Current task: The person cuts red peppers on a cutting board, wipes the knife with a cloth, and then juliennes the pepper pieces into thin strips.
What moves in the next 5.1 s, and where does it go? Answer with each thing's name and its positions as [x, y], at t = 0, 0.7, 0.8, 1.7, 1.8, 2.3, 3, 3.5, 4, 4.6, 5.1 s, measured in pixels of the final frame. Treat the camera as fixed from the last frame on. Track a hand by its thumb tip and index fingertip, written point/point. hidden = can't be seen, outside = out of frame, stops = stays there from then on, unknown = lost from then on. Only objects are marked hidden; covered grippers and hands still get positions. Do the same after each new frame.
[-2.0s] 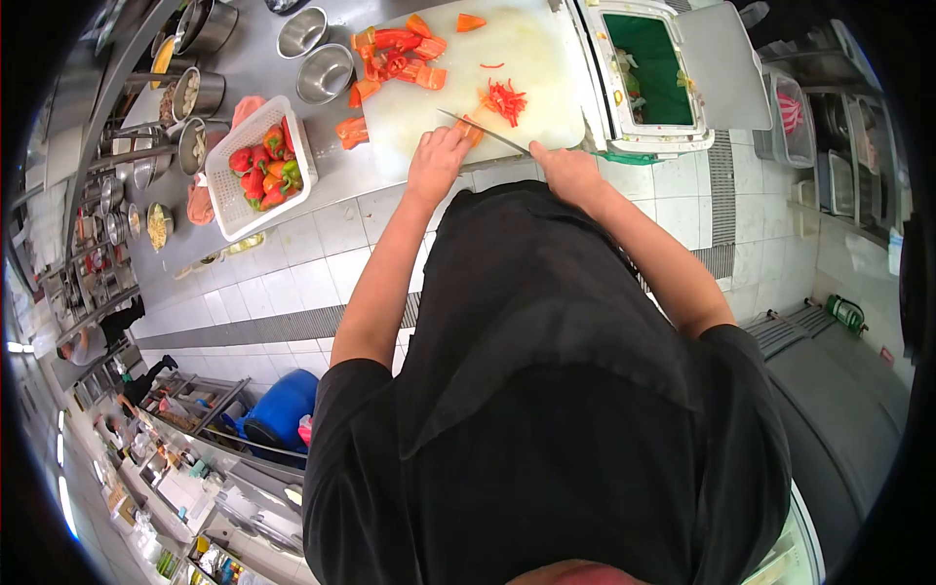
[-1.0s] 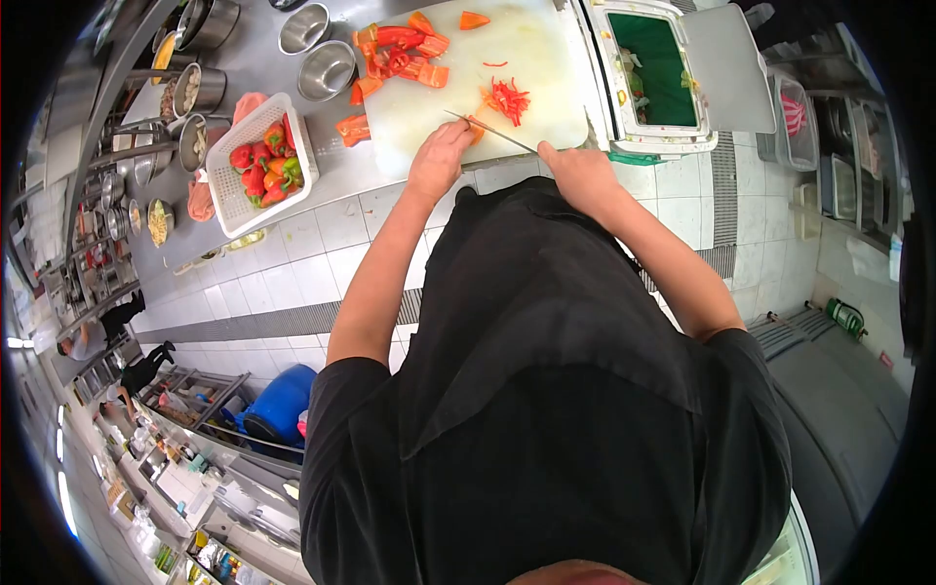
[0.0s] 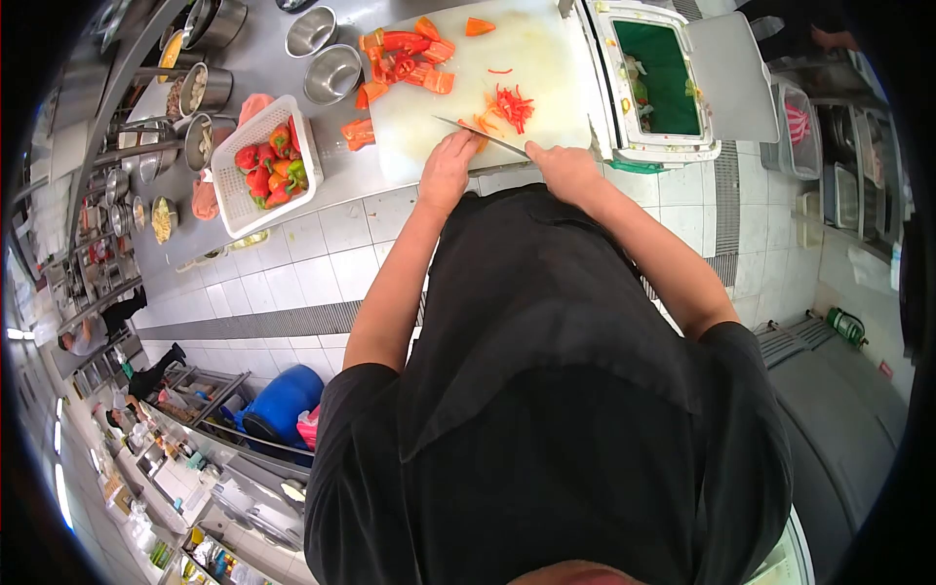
chef's knife: [503, 145] [506, 148] [507, 148] [516, 142] [511, 149] [504, 151] [510, 160] [539, 153] [591, 153] [522, 155] [426, 108]
bunch of thin pepper strips: [510, 108] [510, 108] [510, 108] [510, 108] [510, 108] [510, 108] [510, 108] [504, 113] [515, 103] [505, 94] [338, 71]
left hand: [464, 153]/[476, 138] [465, 155]/[477, 139] [464, 156]/[476, 139] [464, 153]/[471, 143] [465, 152]/[472, 141] [466, 151]/[475, 140] [466, 150]/[472, 141] [505, 157]/[502, 123] [536, 114]/[505, 70] [507, 83]/[504, 78] [323, 45]/[322, 47]
right hand: [549, 162]/[541, 151] [555, 170]/[542, 155] [559, 173]/[547, 160] [560, 167]/[547, 153] [563, 171]/[551, 158] [549, 172]/[533, 153] [557, 184]/[545, 168] [562, 174]/[560, 154] [609, 177]/[604, 175] [523, 165]/[527, 170] [442, 124]/[451, 122]

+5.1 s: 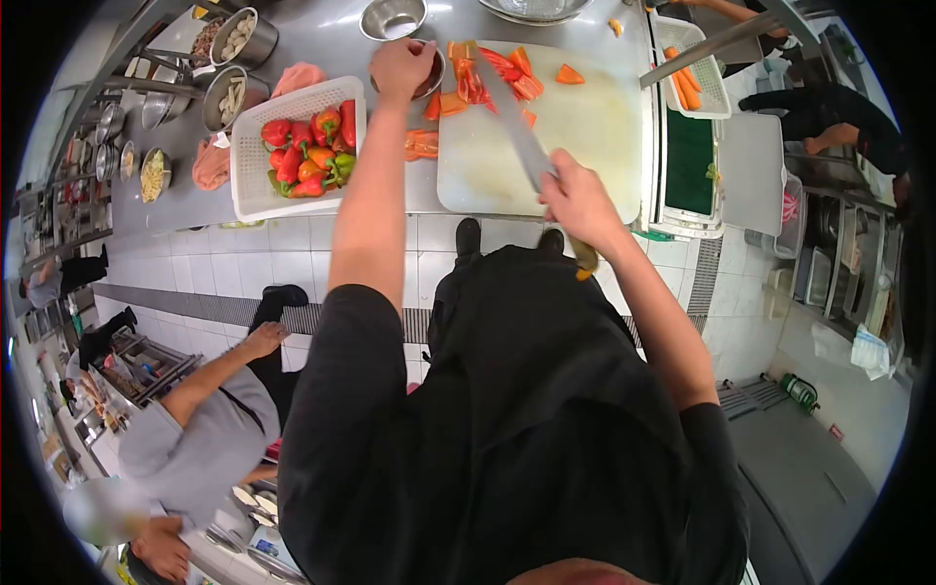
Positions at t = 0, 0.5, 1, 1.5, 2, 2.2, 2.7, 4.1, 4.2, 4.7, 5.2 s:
chef's knife: [529, 151] [612, 191] [613, 190] [612, 192] [613, 191] [612, 189] [612, 191] [597, 211] [599, 211] [599, 217] [610, 208]
stack of flat pepper pieces: [421, 145] [428, 144] [480, 148] [494, 158] stops
red pepper piece: [526, 118] [526, 118] [526, 118] [526, 118] [530, 126] [532, 127] [548, 135] [577, 187] stops
left hand: [414, 36]/[410, 38] [425, 121]/[408, 116] [473, 133]/[468, 121] [494, 103]/[494, 97] [506, 128]/[519, 120] [513, 132]/[522, 125] [539, 135]/[541, 124] [549, 204]/[576, 195] [550, 205]/[574, 196] [552, 200]/[574, 193] [571, 199]/[574, 186]
right hand: [543, 173]/[548, 173] [620, 222]/[628, 219] [623, 225]/[628, 219] [625, 226]/[628, 220] [624, 224]/[628, 219] [627, 225]/[629, 218] [625, 224]/[629, 217] [621, 244]/[620, 235] [623, 242]/[622, 233] [622, 250]/[621, 238] [631, 243]/[628, 228]

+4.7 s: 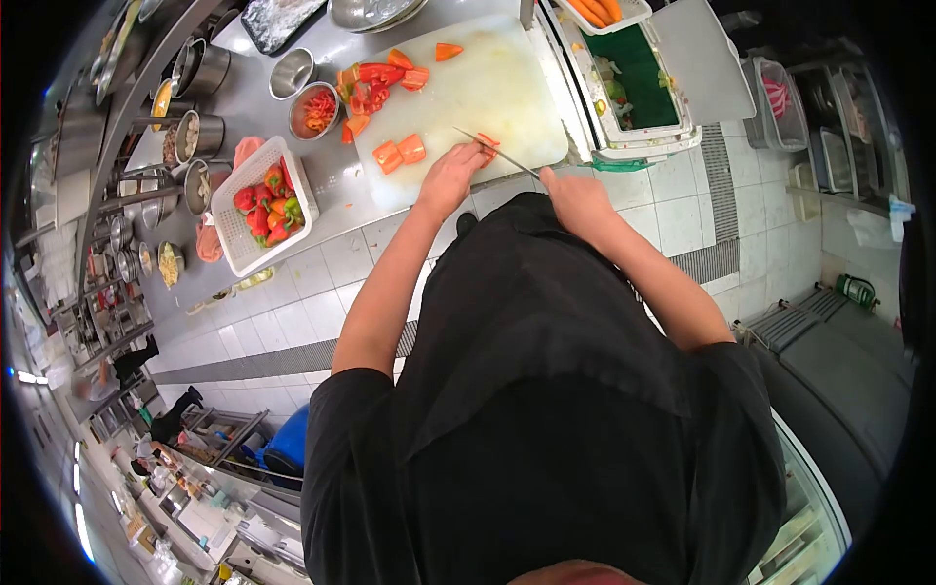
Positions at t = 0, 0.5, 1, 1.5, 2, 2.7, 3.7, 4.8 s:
chef's knife: [519, 165] [532, 153] [523, 158] [523, 147] [486, 115] [528, 158] [527, 156] [517, 158]
left hand: [467, 167]/[484, 153] [487, 160]/[482, 146] [472, 157]/[486, 140] [484, 143]/[487, 136] [472, 134]/[472, 130] [472, 163]/[483, 144] [474, 158]/[491, 146] [476, 160]/[492, 148]
right hand: [557, 188]/[551, 177] [569, 178]/[560, 165] [565, 183]/[556, 172] [548, 173]/[550, 161] [488, 141]/[506, 122] [570, 183]/[560, 167] [571, 181]/[564, 172] [556, 182]/[549, 172]

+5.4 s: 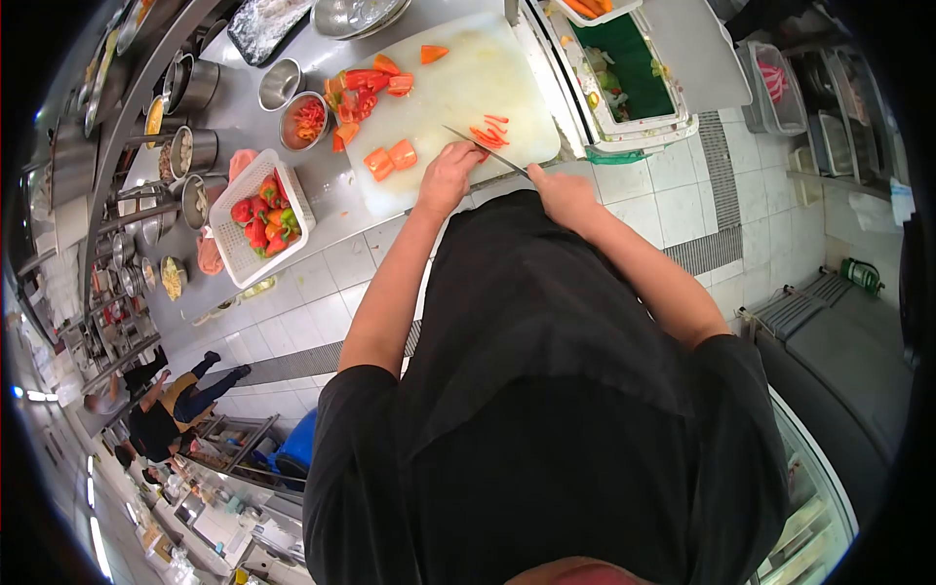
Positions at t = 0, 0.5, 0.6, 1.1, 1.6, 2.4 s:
right hand: [551, 185]/[541, 173] [551, 185]/[541, 172] [545, 182]/[536, 170] [546, 180]/[536, 166] [548, 179]/[540, 168] [528, 170]/[522, 158]

